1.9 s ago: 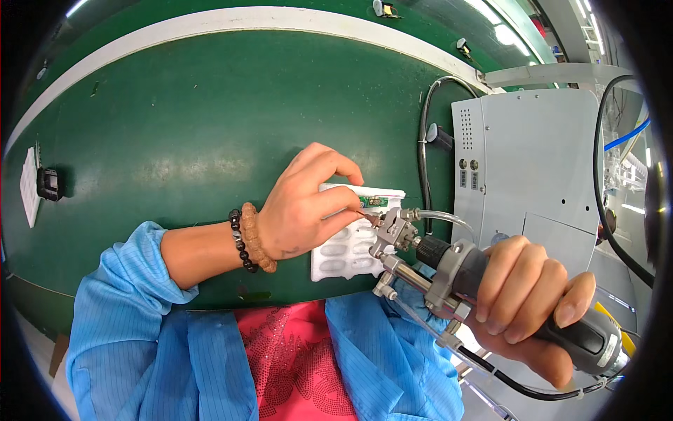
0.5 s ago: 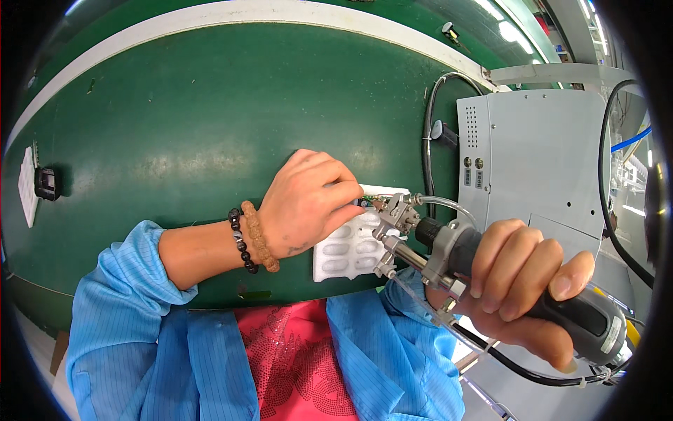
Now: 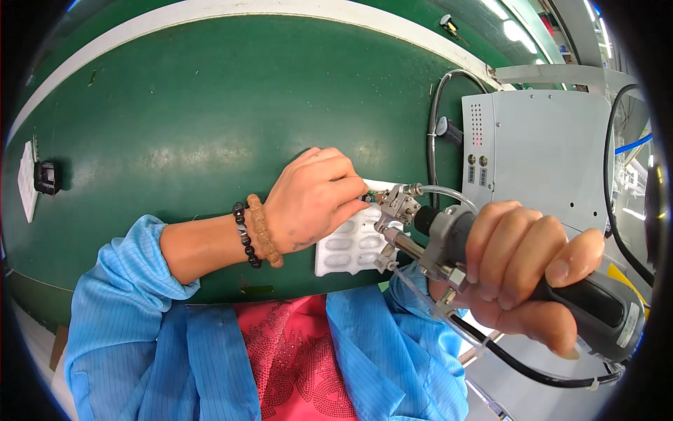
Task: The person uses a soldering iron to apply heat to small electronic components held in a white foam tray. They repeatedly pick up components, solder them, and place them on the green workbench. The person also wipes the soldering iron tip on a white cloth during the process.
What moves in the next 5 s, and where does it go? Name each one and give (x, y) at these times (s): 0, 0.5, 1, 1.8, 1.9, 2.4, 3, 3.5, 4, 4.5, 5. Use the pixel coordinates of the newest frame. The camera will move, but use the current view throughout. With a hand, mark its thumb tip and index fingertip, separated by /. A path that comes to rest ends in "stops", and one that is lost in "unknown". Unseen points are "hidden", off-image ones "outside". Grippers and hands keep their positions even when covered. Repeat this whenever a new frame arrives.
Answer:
gray handheld soldering/driver tool: (500, 261) (518, 321) (525, 321) (529, 317) (527, 315) (519, 277) (502, 263) (524, 326) (530, 313) (529, 306) (524, 312)
small black circuit board component: (370, 196) (378, 196) outside outside stops
small black circuit board component: outside outside outside (424, 192) (412, 207) (386, 199) (378, 198) (390, 207) outside stops
small black circuit board component: (448, 23) (448, 23) (448, 23) (448, 23) (448, 23) (448, 23) (448, 23) (448, 23) (448, 23) (412, 8) (394, 209)
left hand: (355, 209)/(360, 192) (359, 205)/(358, 188) outside (362, 193)/(378, 178) (359, 206)/(373, 194) (354, 206)/(368, 188) (353, 207)/(367, 189) (358, 205)/(368, 185) outside (380, 10)/outside (359, 212)/(372, 202)
right hand: (552, 365)/(562, 275) (552, 414)/(571, 359) (532, 405)/(555, 340) (548, 383)/(556, 343) (548, 385)/(560, 343) (542, 391)/(566, 301) (542, 374)/(552, 283) (543, 414)/(568, 360) (537, 394)/(557, 332) (537, 374)/(553, 332) (533, 404)/(563, 341)

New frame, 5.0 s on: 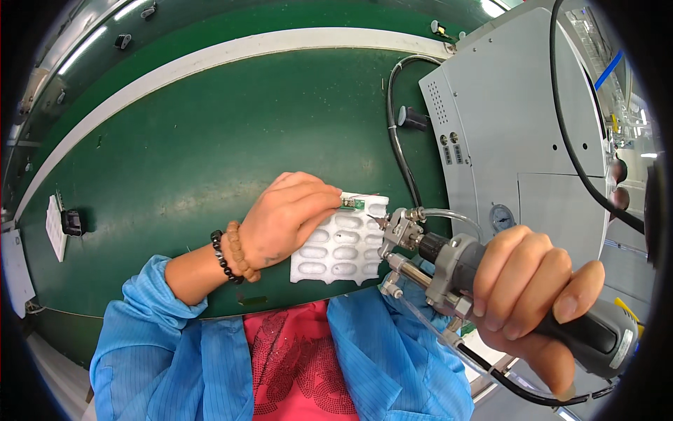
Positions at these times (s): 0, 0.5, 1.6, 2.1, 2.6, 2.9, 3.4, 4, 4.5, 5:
gray handheld soldering/driver tool: (500, 282) (455, 244) (521, 293) (517, 267) (506, 278) (511, 292) (485, 278) (478, 274) (478, 279) (494, 280)
small black circuit board component: (350, 203) (344, 208) (354, 205) (222, 26) stops
left hand: (328, 215)/(336, 202) (326, 217)/(331, 192) (331, 211)/(333, 186) (312, 168)/(324, 116) (350, 246)/(377, 203) (353, 259)/(379, 221) (101, 180)/(99, 170) (154, 101)/(182, 87) (52, 168)/(68, 145) (315, 32)/(321, 16)
right hand: (536, 404)/(563, 312) (519, 395)/(529, 263) (569, 395)/(583, 322) (582, 368)/(584, 276) (583, 378)/(587, 295) (584, 382)/(585, 315) (569, 366)/(564, 286) (566, 363)/(557, 283) (561, 364)/(553, 289) (551, 378)/(552, 300)

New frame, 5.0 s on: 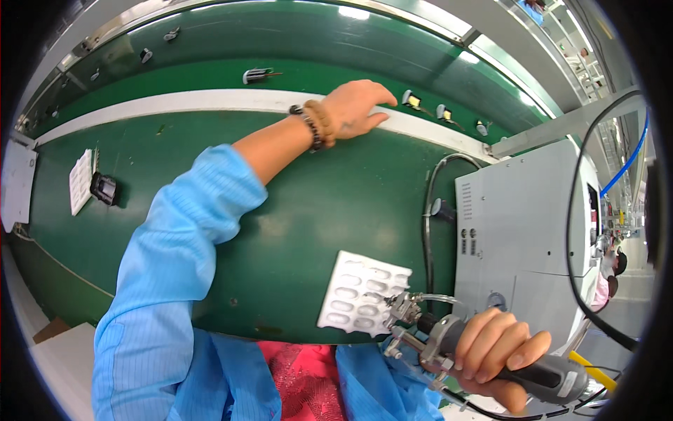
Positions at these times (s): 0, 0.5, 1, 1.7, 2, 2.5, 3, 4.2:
gray handheld soldering/driver tool: (478, 345) (494, 341) (495, 353) (461, 313) (454, 307) (477, 335) (479, 354) (477, 351)
small black circuit board component: (258, 75) (258, 75) (258, 75) (258, 75) (258, 75) (258, 75) hidden (283, 198)
small black circuit board component: (412, 100) (424, 103) (386, 268) (370, 268) (366, 267) (372, 265) (273, 46) (273, 46)
left hand: (386, 115)/(393, 102) (413, 111)/(411, 101) (358, 271)/(369, 254) (361, 282)/(367, 264) (358, 280)/(366, 264) (363, 280)/(368, 263) (245, 52)/(237, 39) (296, 185)/(313, 184)
right hand: (510, 416)/(516, 363) (518, 409)/(521, 362) outside/(531, 368) (494, 407)/(501, 322) (493, 395)/(496, 317) (510, 414)/(525, 351) outside/(526, 379) (509, 416)/(514, 359)

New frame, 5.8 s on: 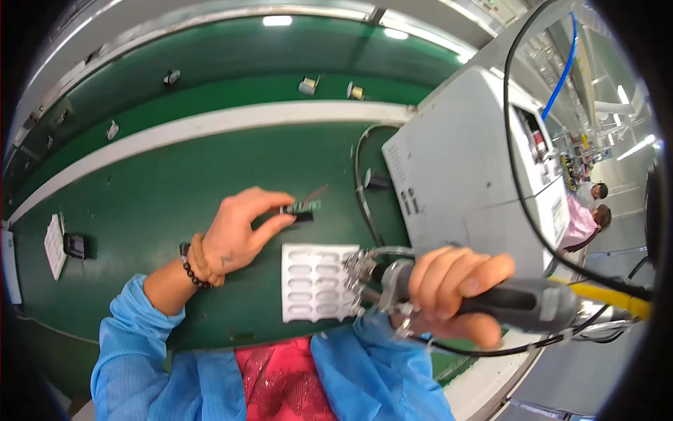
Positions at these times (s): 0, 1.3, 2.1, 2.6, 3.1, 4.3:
gray handheld soldering/driver tool: (442, 286) (379, 265) (433, 299) (427, 287) (445, 295) (401, 262)
small black circuit board component: (299, 210) (311, 251) (241, 105) (120, 73) stops
small black circuit board component: (308, 85) (308, 85) (308, 85) (261, 83) (302, 189) (319, 249)
left hand: (285, 218)/(289, 199) (314, 266)/(316, 250) (234, 117)/(229, 114) (261, 93)/(266, 85) (308, 211)/(309, 195) (318, 263)/(321, 245)
right hand: (488, 355)/(476, 286) (427, 349)/(415, 267) (483, 376)/(478, 306) (472, 377)/(461, 297) (482, 369)/(479, 301) (459, 349)/(438, 254)

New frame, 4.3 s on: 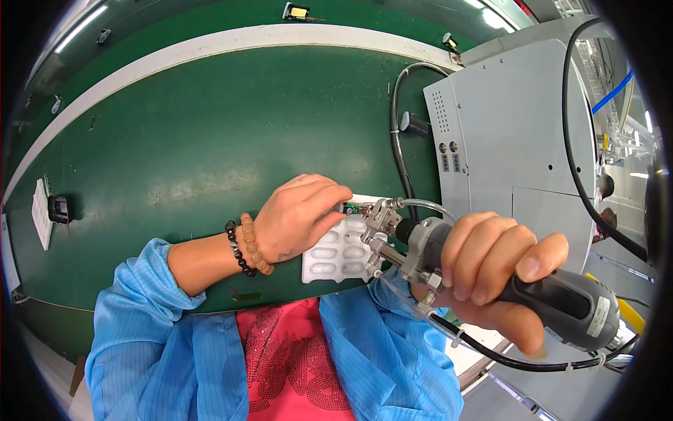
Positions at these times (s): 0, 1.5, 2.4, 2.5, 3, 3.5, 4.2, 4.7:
gray handheld soldering/driver tool: (478, 263) (505, 303) (512, 294) (511, 292) (524, 300) (502, 269) (479, 268) (470, 259)
small black circuit board component: (350, 208) (310, 153) (76, 37) stops
small black circuit board component: (296, 12) (296, 12) outside (296, 21) (393, 224) (363, 209) (351, 211) (348, 210)
left hand: (339, 218)/(347, 197) (305, 160)/(304, 135) (257, 19)/(258, 5) (279, 46)/(285, 28) (336, 213)/(356, 195) (334, 216)/(344, 197) (335, 218)/(344, 201) (335, 221)/(347, 203)
right hand: (518, 374)/(531, 271) (535, 384)/(547, 327) (516, 365)/(526, 302) (516, 366)/(527, 303) (521, 384)/(548, 309) (521, 368)/(534, 273) (508, 371)/(520, 275) (465, 365)/(491, 259)

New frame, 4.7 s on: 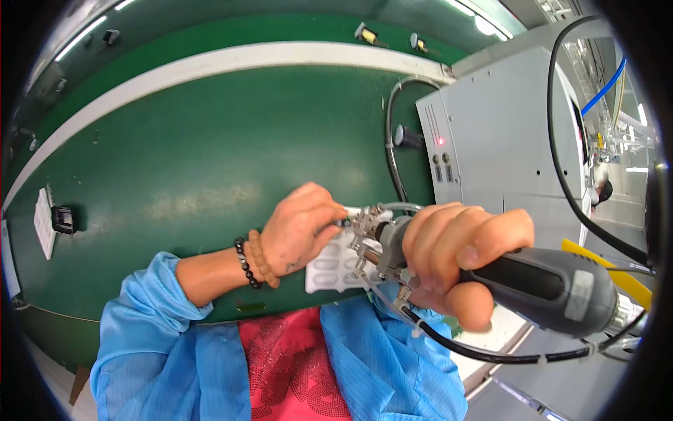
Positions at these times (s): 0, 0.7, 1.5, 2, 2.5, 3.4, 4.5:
gray handheld soldering/driver tool: (457, 258) (489, 294) (511, 285) (507, 288) (498, 287) (460, 256) (455, 259)
small black circuit board component: (348, 221) (309, 154) outside stops
small black circuit board component: (366, 35) (366, 35) (352, 20) (361, 180) (362, 228) (346, 218) (347, 217)
left hand: (335, 232)/(346, 215) (306, 168)/(302, 144) (340, 29)/(345, 20) (323, 181)/(330, 162) (332, 225)/(339, 207) (335, 229)/(345, 208) (336, 228)/(346, 207)
right hand: (458, 354)/(476, 258) (530, 363)/(535, 306) (525, 369)/(532, 302) (515, 347)/(526, 289) (524, 361)/(533, 290) (506, 355)/(505, 264) (507, 354)/(506, 268)

